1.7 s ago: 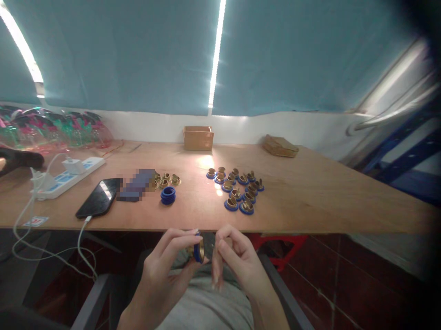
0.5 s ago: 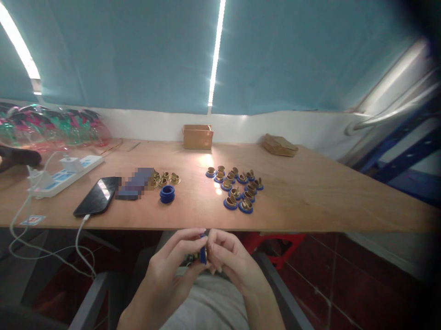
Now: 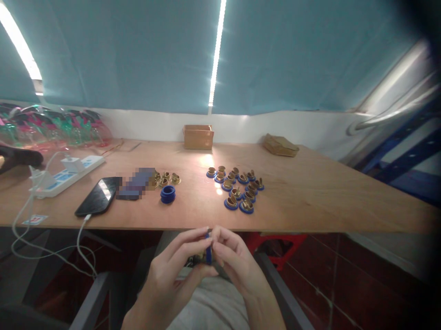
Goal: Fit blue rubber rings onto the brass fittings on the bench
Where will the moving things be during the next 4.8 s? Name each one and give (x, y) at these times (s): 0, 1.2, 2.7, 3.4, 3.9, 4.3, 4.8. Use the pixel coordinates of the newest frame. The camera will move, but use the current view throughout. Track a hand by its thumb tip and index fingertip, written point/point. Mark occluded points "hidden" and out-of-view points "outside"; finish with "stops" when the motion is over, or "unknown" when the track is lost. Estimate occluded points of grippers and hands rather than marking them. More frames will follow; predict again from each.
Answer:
brass fitting with blue ring: (207, 252) (204, 254) (199, 246) (196, 239) (221, 210) stops
blue rubber ring: (168, 190) (168, 190) (168, 190) (168, 190) (168, 190) (169, 189) (168, 216)
left hand: (206, 262)/(212, 244) (194, 257)/(207, 248) (196, 248)/(201, 231) (196, 248)/(198, 226) (167, 206)/(166, 198) (174, 191)/(172, 184) (172, 219)/(167, 206)
right hand: (214, 243)/(218, 252) (204, 265)/(204, 283) (206, 236)/(210, 233) (202, 237)/(200, 244) (223, 203)/(222, 209) (220, 202)/(218, 201) (174, 181)/(177, 175)

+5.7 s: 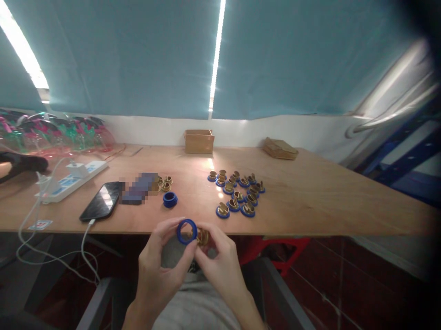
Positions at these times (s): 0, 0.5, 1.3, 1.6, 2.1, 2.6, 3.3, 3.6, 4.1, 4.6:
blue rubber ring: (187, 231) (195, 237) (204, 238) (202, 240) (198, 242) (199, 241) (198, 242) (198, 243) (198, 239) (195, 239)
brass fitting: (201, 237) (195, 239) (205, 241) (202, 243) (198, 245) (199, 244) (198, 246) (196, 247) (198, 246) (195, 237)
left hand: (189, 241)/(180, 222) (197, 247)/(195, 225) (193, 250)/(195, 226) (193, 244)/(199, 236) (190, 244)/(196, 249) (192, 242)/(195, 252) (190, 240)/(197, 238) (189, 240)/(194, 242) (189, 240)/(195, 241) (192, 240)/(196, 227)
right hand: (197, 242)/(192, 228) (204, 255)/(195, 227) (215, 238)/(208, 227) (212, 240)/(204, 229) (205, 249)/(198, 229) (204, 247)/(198, 227) (206, 246)/(198, 231) (206, 246)/(199, 230) (208, 244)/(202, 232) (207, 244)/(195, 234)

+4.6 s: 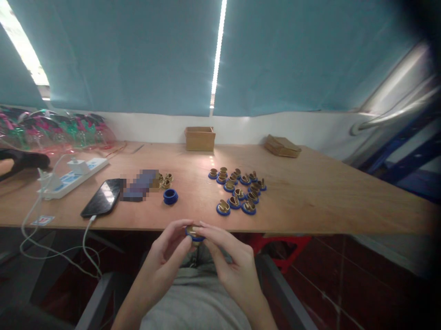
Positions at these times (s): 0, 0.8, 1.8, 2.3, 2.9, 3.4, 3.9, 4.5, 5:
blue rubber ring: (196, 236) (181, 229) (166, 222) (182, 225) (177, 224) (184, 227) stops
brass fitting: (195, 234) (181, 229) (166, 221) (180, 225) (179, 224) (185, 227) (181, 225) stops
blue rubber ring: (170, 194) (170, 194) (172, 189) (207, 204) (189, 205) stops
left hand: (192, 237)/(196, 224) (187, 238)/(178, 218) (175, 228)/(163, 213) (188, 231)/(185, 212) (187, 230)/(176, 211) (192, 235)/(183, 216) (190, 234)/(178, 215) stops
right hand: (207, 240)/(195, 231) (203, 221)/(198, 212) (170, 191)/(169, 187) (204, 208)/(204, 196) (197, 185)/(196, 177) (204, 184)/(205, 181) (204, 184)/(205, 181) (203, 189)/(203, 187) (199, 188)/(199, 185)

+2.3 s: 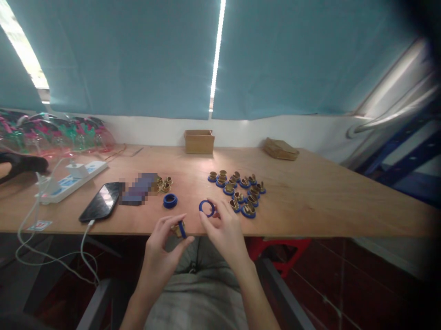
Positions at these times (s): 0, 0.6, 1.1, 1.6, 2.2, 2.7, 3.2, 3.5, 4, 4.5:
blue rubber ring: (207, 208) (189, 209) stops
left hand: (188, 235)/(184, 216) (187, 235)/(175, 215) (192, 240)/(182, 221) stops
right hand: (204, 211)/(204, 200) (197, 188)/(195, 180) (203, 187)/(204, 184) (203, 187)/(205, 184) (202, 192)/(202, 190) (198, 191)/(198, 188) (196, 193)/(196, 190) (198, 188)/(198, 186) unknown

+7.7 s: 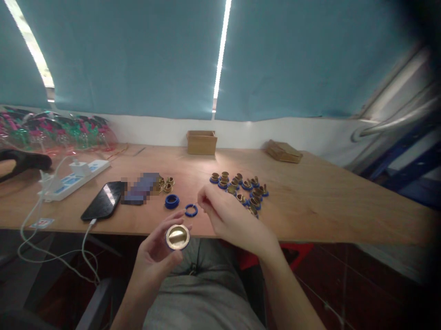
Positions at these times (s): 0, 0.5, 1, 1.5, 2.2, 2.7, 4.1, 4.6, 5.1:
blue rubber ring: (178, 238) (189, 263) (188, 263) (198, 267) (202, 267) (199, 262) (200, 255) stops
brass fitting: (178, 237) (189, 262) (188, 262) (200, 267) (205, 267) (202, 262) (199, 259) (197, 266) (197, 267)
left hand: (185, 247)/(182, 223) (191, 288)/(200, 244) (193, 291)/(198, 243) (210, 295)/(206, 248) (214, 292)/(212, 251) (210, 282)/(209, 243) (198, 268)/(202, 248) (193, 273)/(196, 262) (195, 274)/(199, 264)
right hand: (209, 204)/(201, 207) (211, 233)/(207, 242) (210, 245)/(207, 256) (211, 250)/(205, 256) (209, 242)/(211, 257) (214, 237)/(215, 257) (203, 269)/(209, 285) (200, 277)/(198, 290) (200, 281)/(196, 294)

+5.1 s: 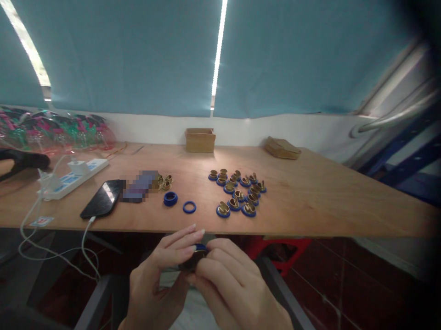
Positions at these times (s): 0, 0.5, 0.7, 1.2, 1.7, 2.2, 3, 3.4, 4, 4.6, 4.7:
blue rubber ring: (197, 250) (196, 249) (196, 249) (195, 245) (198, 247) (194, 249) (197, 255) (204, 239) (215, 191) stops
brass fitting: (194, 259) (193, 257) (193, 257) (191, 252) (197, 251) (195, 249) (196, 258) (205, 236) (216, 188) stops
left hand: (192, 267)/(194, 256) (194, 264)/(193, 256) (195, 265)/(193, 256) (193, 260)/(192, 248) (197, 257)/(199, 242) (200, 257)/(196, 235) (196, 267)/(200, 254) (199, 252)/(202, 233) (169, 205)/(170, 197) (172, 199)/(169, 190) (169, 200)/(167, 191)
right hand: (196, 272)/(192, 285) (195, 270)/(192, 282) (194, 268)/(192, 282) (194, 265)/(191, 273) (197, 242)/(210, 248) (200, 238)/(206, 232) (199, 263)/(192, 262) (209, 229)/(210, 237) (211, 182)/(214, 183) (201, 191)/(198, 191) (190, 201)/(188, 197)

